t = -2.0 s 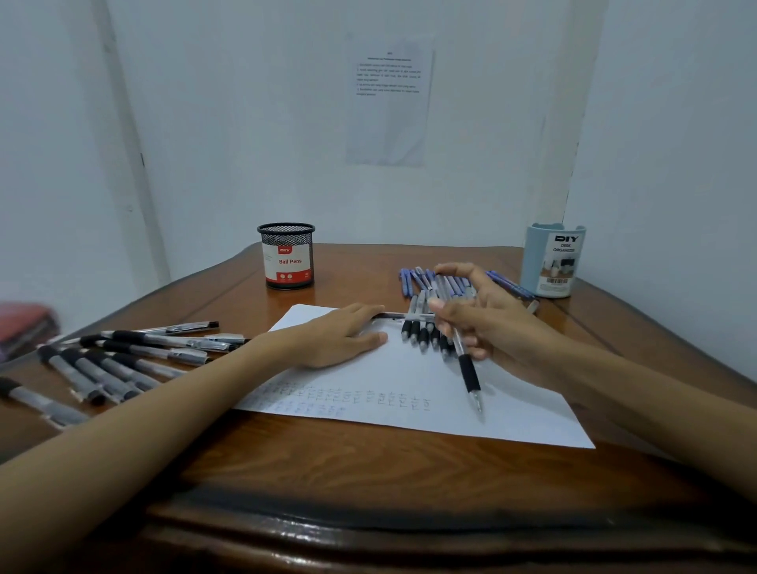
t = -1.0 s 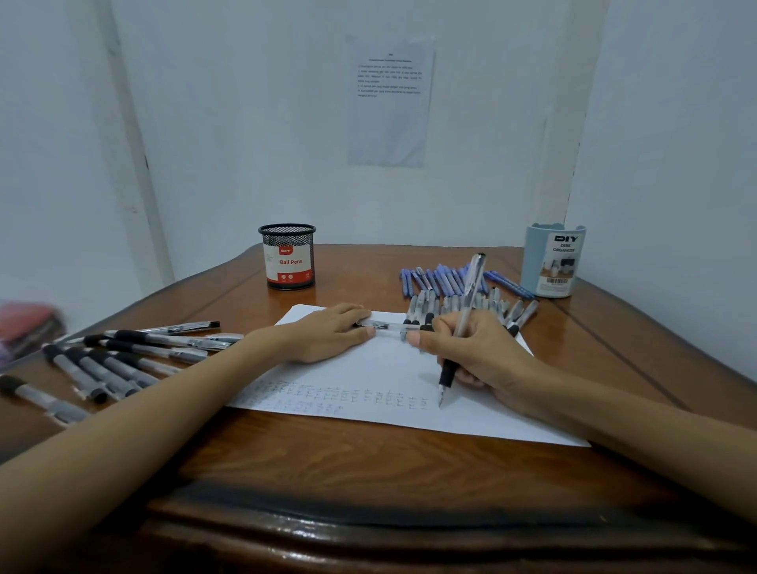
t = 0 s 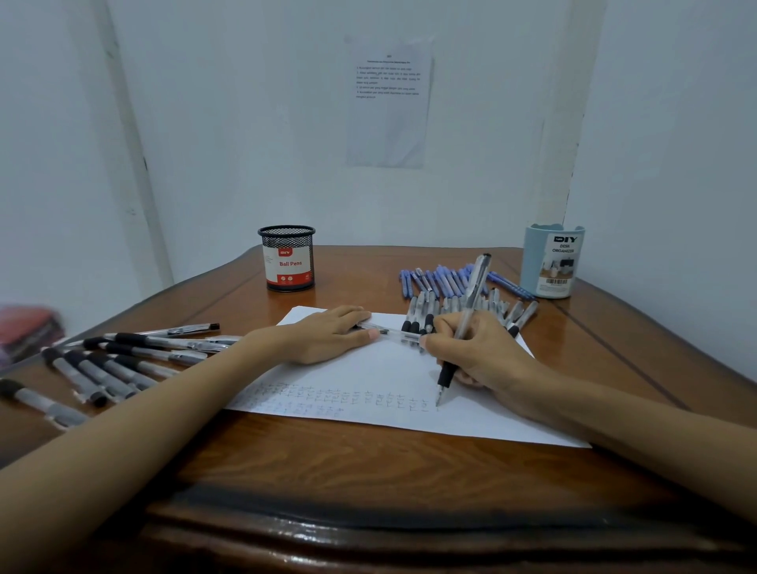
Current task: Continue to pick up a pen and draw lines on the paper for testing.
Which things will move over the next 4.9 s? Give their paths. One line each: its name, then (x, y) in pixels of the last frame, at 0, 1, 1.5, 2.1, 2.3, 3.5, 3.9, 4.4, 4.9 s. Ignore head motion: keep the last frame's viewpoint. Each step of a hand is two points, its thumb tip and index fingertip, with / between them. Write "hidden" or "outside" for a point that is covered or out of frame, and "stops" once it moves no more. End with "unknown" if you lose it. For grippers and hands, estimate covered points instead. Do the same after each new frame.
clear pen with black grip: (465, 327) (477, 297) (488, 319) (482, 297) hidden hidden hidden hidden hidden
clear pen with black grip: (163, 331) (163, 331) (163, 331) (163, 331) (163, 331) (163, 331) (148, 326) (373, 277) (455, 316)
left hand: (377, 331)/(373, 312) (375, 327)/(370, 308) (379, 324)/(374, 306) (401, 316)/(389, 294) (421, 300)/(414, 294) (153, 302)/(163, 294) (117, 320)/(132, 315) (253, 284)/(261, 273) (398, 327)/(402, 308)
right hand: (420, 345)/(453, 355) (440, 264)/(449, 334) (452, 274)/(437, 269) (460, 257)/(465, 298) (443, 269)/(446, 274) (215, 312)/(202, 302) (200, 322)/(200, 317) (378, 226)/(378, 220) (440, 279)/(433, 262)

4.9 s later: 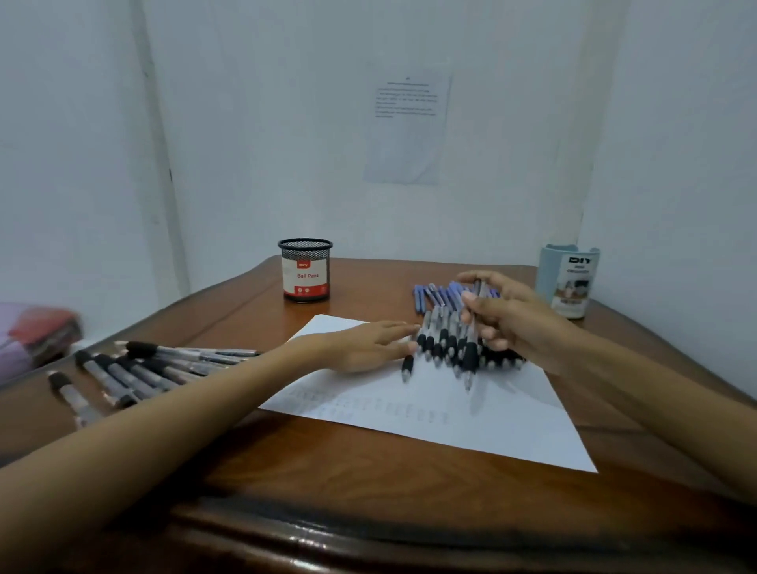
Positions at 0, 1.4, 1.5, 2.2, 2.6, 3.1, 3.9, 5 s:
clear pen with black grip: (474, 335) (495, 346) (496, 349) (496, 346) (503, 338) (486, 330) (503, 340) (504, 334)
right hand: (460, 298)/(452, 281) (449, 367)/(482, 375) (444, 362)/(480, 376) (450, 363)/(483, 375) (451, 360)/(486, 370) (451, 324)/(445, 335) (457, 318)/(473, 264) (468, 320)/(481, 328)

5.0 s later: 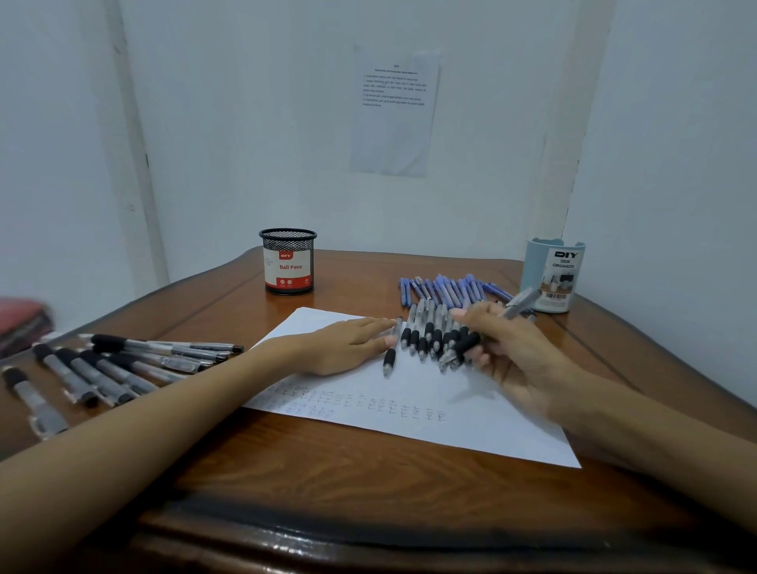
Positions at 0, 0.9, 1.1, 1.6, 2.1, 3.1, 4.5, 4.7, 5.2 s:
clear pen with black grip: (488, 327) (478, 331) (477, 332) (478, 340) (478, 346) hidden hidden hidden hidden
clear pen with black grip: hidden hidden hidden hidden hidden hidden (268, 272) (373, 286) (480, 329)
left hand: (396, 337)/(401, 317) (395, 336)/(402, 317) (397, 338)/(402, 317) (395, 337)/(401, 317) (395, 337)/(403, 318) (344, 299)/(330, 312) (142, 303)/(153, 299) (221, 283)/(230, 289) (386, 323)/(385, 311)
right hand: (452, 313)/(465, 320) (428, 359)/(464, 372) (418, 355)/(456, 375) (439, 309)/(423, 318) (452, 290)/(418, 297) (407, 277)/(420, 289) (291, 232)/(286, 250) (380, 240)/(371, 260) (467, 277)/(467, 269)

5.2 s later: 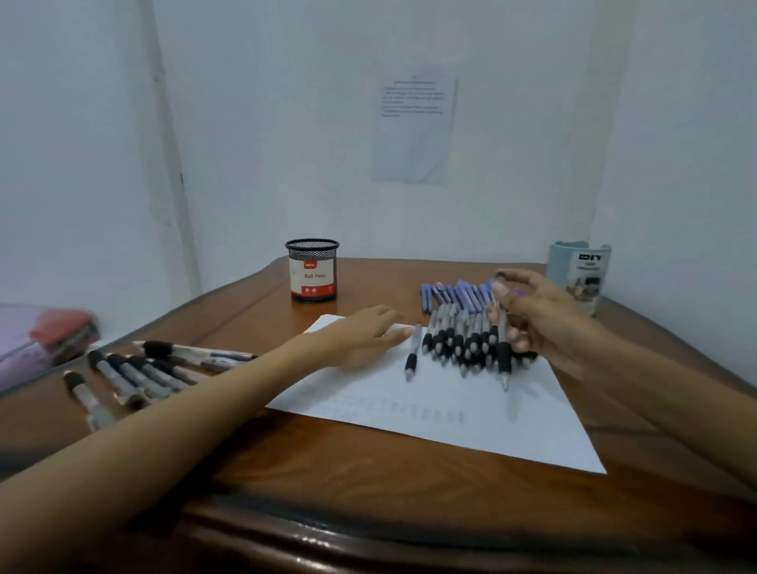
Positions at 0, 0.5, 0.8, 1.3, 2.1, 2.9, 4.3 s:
clear pen with black grip: (503, 335) (546, 318) (500, 349) (508, 347) (512, 344) (523, 332) (500, 329)
right hand: (488, 284)/(488, 276) (496, 310)/(523, 303) (464, 331)/(439, 356) (456, 363)/(496, 377) (464, 363)/(498, 374) (455, 334)/(489, 359) (471, 312)/(464, 297)

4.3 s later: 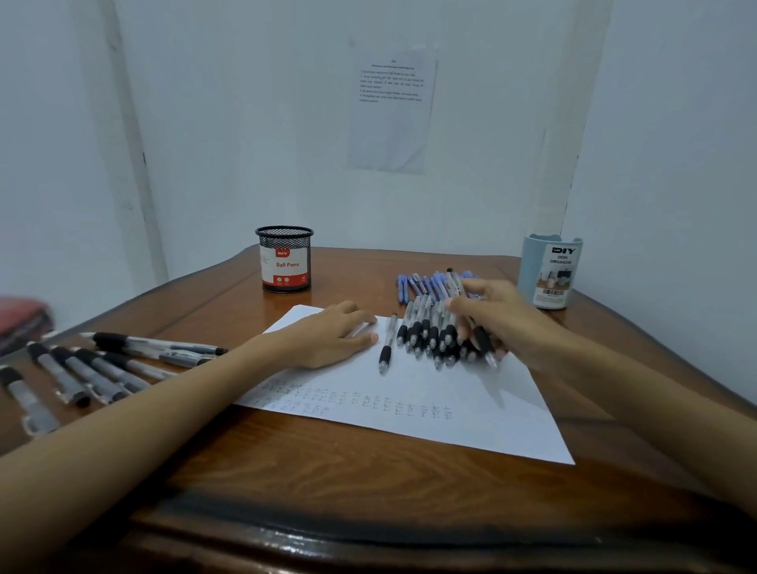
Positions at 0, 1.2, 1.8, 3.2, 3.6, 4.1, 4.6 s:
clear pen with black grip: (156, 344) (159, 350) (358, 283) (530, 340) (465, 341) (489, 340) (490, 337)
left hand: (379, 334)/(379, 319) (164, 304)/(176, 298) (206, 286)/(221, 283) (379, 335)/(384, 315) stops
right hand: (444, 302)/(437, 287) (204, 354)/(212, 343) (387, 234)/(380, 249) (475, 299)/(461, 259) (444, 311)/(416, 362) (432, 358)/(472, 369) (438, 358)/(477, 366)

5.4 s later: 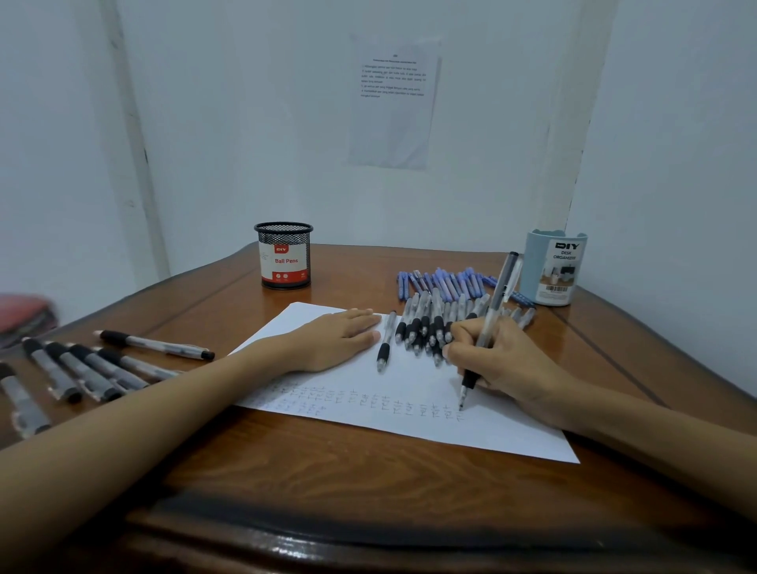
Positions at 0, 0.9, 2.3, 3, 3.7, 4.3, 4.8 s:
clear pen with black grip: (488, 329) (495, 348) hidden hidden hidden hidden hidden
clear pen with black grip: (155, 346) (155, 346) (155, 346) (143, 348) (439, 296) (466, 310) (459, 325)
left hand: (379, 331)/(383, 312) (381, 331)/(384, 312) (356, 317)/(355, 309) (106, 331)/(123, 322) (315, 313)/(316, 306) (374, 329)/(378, 310) (369, 329)/(375, 309)
right hand: (441, 350)/(476, 360) (453, 303)/(437, 290) (409, 268)/(418, 274) (165, 351)/(172, 347) (429, 263)/(431, 250) (426, 280)/(437, 256) (422, 312)/(401, 363)

